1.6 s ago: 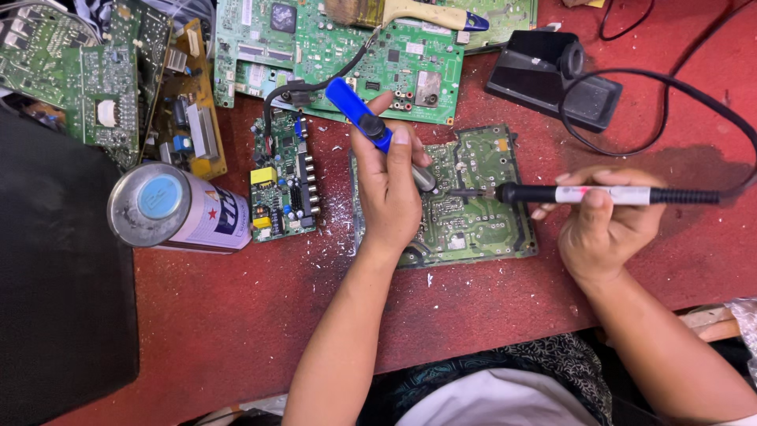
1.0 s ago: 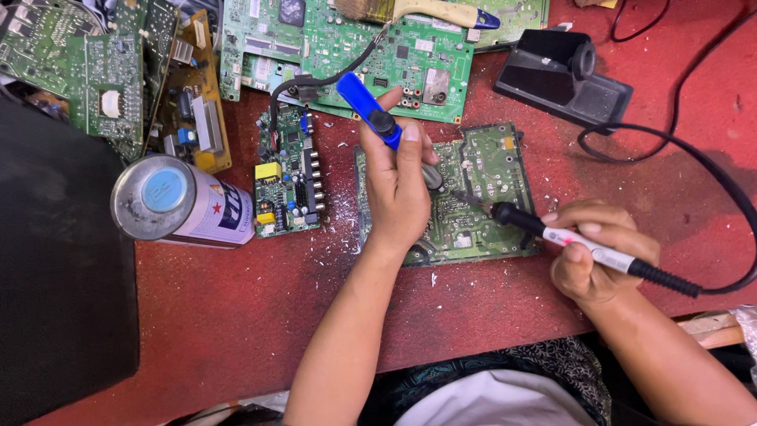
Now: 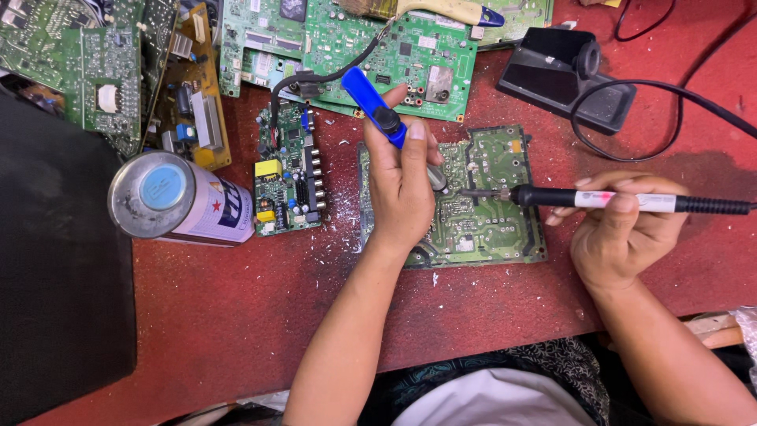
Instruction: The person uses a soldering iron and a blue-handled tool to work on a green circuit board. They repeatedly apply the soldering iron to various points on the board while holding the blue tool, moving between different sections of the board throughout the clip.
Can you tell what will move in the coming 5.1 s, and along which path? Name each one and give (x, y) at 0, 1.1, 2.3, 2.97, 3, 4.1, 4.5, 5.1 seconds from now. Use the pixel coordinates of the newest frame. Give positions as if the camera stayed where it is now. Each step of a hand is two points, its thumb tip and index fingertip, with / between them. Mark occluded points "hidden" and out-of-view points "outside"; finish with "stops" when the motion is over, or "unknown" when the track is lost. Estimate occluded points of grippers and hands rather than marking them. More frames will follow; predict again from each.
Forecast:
black and white soldering iron: (593, 200) (588, 189) (587, 189) (633, 171) (632, 171) (636, 171) (636, 172) (631, 169)
blue desoldering pump: (392, 125) (388, 124) (382, 129) (485, 160) (490, 162) (304, 139) (331, 131) (358, 129)
left hand: (413, 129)/(403, 92) (410, 127)/(401, 91) (403, 129)/(394, 94) (491, 176)/(486, 132) (500, 183)/(492, 133) (302, 138)/(307, 94) (344, 128)/(337, 89) (384, 129)/(365, 90)
right hand: (625, 196)/(631, 189) (617, 177)/(627, 176) (613, 178)/(624, 172) (679, 157)/(675, 163) (679, 157)/(675, 162) (682, 159)/(677, 160) (687, 159)/(673, 162) (648, 169)/(668, 159)

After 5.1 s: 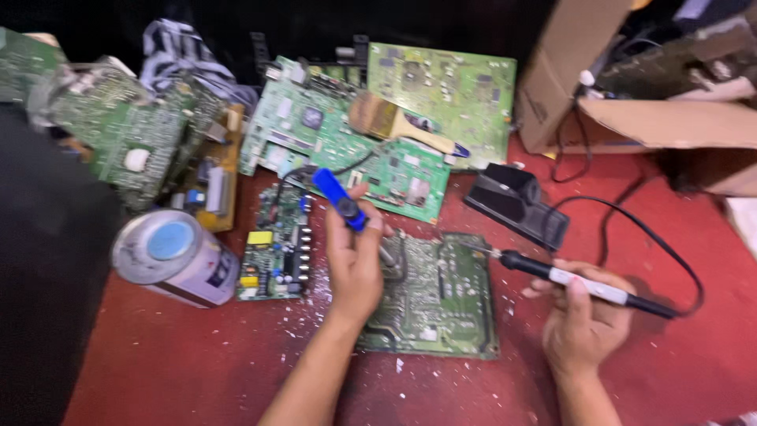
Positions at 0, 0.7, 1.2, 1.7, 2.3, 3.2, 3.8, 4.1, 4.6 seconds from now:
black and white soldering iron: (564, 278) (564, 282) (537, 285) (539, 288) (506, 328) (533, 303) (558, 299) (566, 299) (576, 286)
blue desoldering pump: (354, 215) (357, 214) (375, 220) (377, 222) (379, 224) (378, 226) (478, 262) (408, 246) (284, 207)
left hand: (374, 219)/(363, 188) (375, 217)/(368, 189) (377, 222)/(387, 198) (378, 225)/(386, 201) (388, 226)/(389, 201) (385, 228)/(383, 204) (485, 271)/(484, 238) (425, 250)/(424, 218) (284, 205)/(288, 186)
right hand: (577, 280)/(590, 274) (581, 280)/(592, 279) (556, 285)/(562, 280) (557, 289)/(564, 283) (502, 334)/(519, 333) (548, 308)/(563, 305) (577, 304)/(593, 303) (587, 304)/(598, 300) (604, 286)/(611, 285)

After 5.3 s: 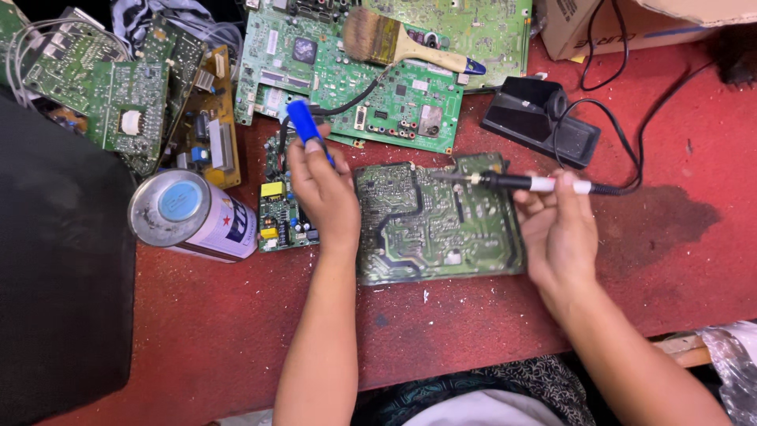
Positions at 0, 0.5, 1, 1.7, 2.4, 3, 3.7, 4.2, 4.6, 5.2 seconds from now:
black and white soldering iron: (542, 185) (547, 135) (538, 161) (534, 165) (534, 165) (531, 166) (533, 166) (544, 162) (567, 154) (564, 151)
blue desoldering pump: (312, 138) (295, 159) (332, 135) (354, 138) (353, 137) (352, 137) (352, 138) (369, 136) (428, 125) (281, 139)
left hand: (315, 145)/(330, 130) (283, 153)/(306, 132) (337, 129)/(333, 111) (357, 133)/(357, 113) (357, 134)/(356, 115) (354, 136)/(355, 114) (353, 137)/(354, 114) (371, 136)/(370, 111) (443, 140)/(432, 111) (285, 137)/(289, 117)
right hand: (568, 180)/(557, 174) (578, 120)/(575, 117) (569, 150)/(565, 142) (561, 155)/(560, 146) (562, 154)/(560, 147) (557, 156)/(558, 149) (561, 157)/(561, 149) (568, 153)/(572, 149) (596, 145)/(598, 142) (592, 141)/(594, 137)

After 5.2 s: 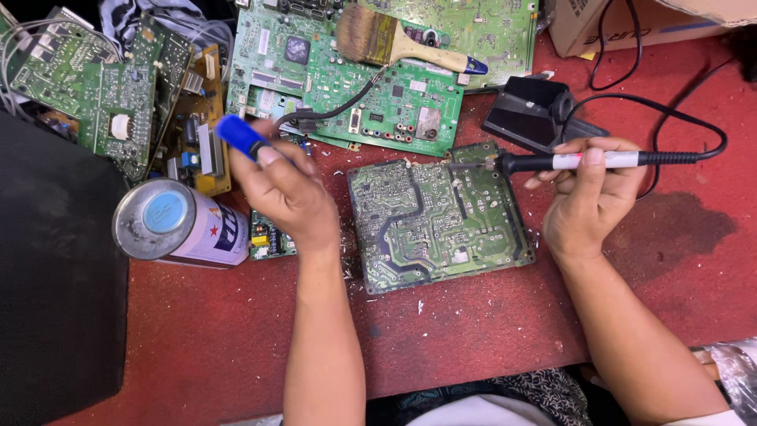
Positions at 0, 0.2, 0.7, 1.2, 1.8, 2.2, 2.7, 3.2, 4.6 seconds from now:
black and white soldering iron: (567, 161) (570, 156) (543, 160) (539, 160) (541, 159) (566, 151) (568, 151) (561, 153) (516, 165)
blue desoldering pump: (263, 151) (263, 159) (333, 143) (343, 138) (364, 134) (395, 132) (340, 138) (284, 136) (327, 142)
left hand: (265, 151)/(271, 128) (263, 150)/(248, 128) (329, 142)/(328, 115) (344, 140)/(339, 110) (369, 138)/(364, 107) (422, 139)/(413, 111) (364, 151)/(364, 122) (290, 136)/(290, 111) (330, 137)/(323, 109)
right hand: (596, 152)/(599, 146) (602, 146)/(602, 142) (568, 151)/(569, 147) (566, 151)/(562, 142) (570, 149)/(566, 140) (594, 139)/(595, 137) (597, 140)/(598, 138) (588, 143)/(589, 139) (540, 156)/(535, 150)

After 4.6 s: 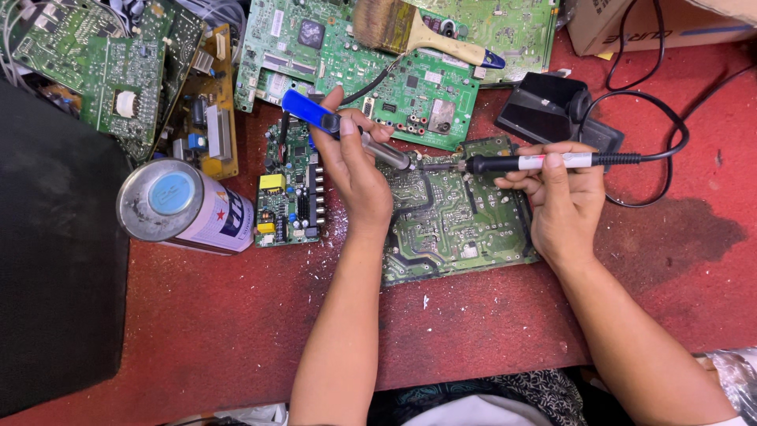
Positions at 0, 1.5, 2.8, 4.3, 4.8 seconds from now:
black and white soldering iron: (532, 162) (544, 162) (539, 165) (556, 169) (563, 175)
blue desoldering pump: (343, 129) (370, 136) (302, 130) (363, 147) (377, 151)
left hand: (346, 124)/(340, 95) (389, 125)/(380, 168) (300, 128)/(319, 101) (344, 130)/(375, 114) (360, 134)/(390, 120)
right hand: (558, 154)/(553, 148) (571, 152)/(566, 150) (563, 154)/(558, 150) (580, 147)/(574, 146) (589, 156)/(589, 149)

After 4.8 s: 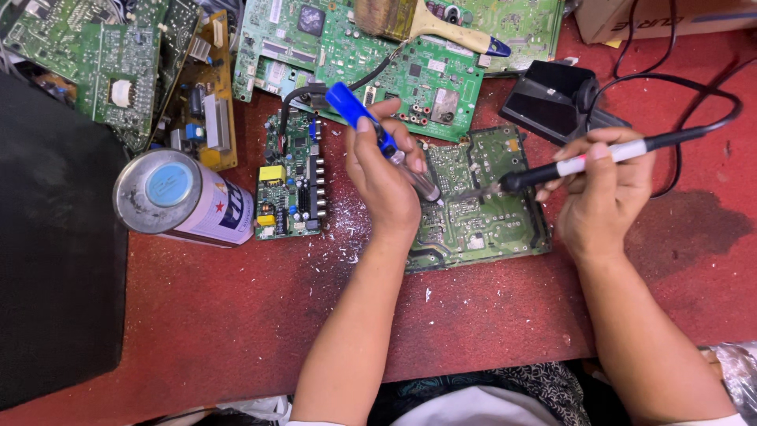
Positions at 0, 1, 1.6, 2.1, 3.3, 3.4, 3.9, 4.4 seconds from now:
black and white soldering iron: (571, 166) (627, 141) (636, 140) (662, 163) (642, 182) (642, 182) (648, 156) (618, 160)
blue desoldering pump: (381, 140) (544, 224) (544, 188) (422, 179) (441, 181) stops
left hand: (363, 123)/(395, 108) (547, 210)/(537, 269) (555, 196)/(578, 147) (404, 162)/(435, 145) (463, 178)/(458, 151) (465, 181)/(461, 153) (462, 178)/(458, 149) (461, 177)/(457, 148)
right hand: (599, 146)/(598, 139) (665, 120)/(657, 118) (670, 119)/(661, 117) (703, 135)/(690, 133) (674, 155)/(676, 149) (676, 157)/(678, 151) (686, 142)/(683, 137) (650, 146)/(649, 143)

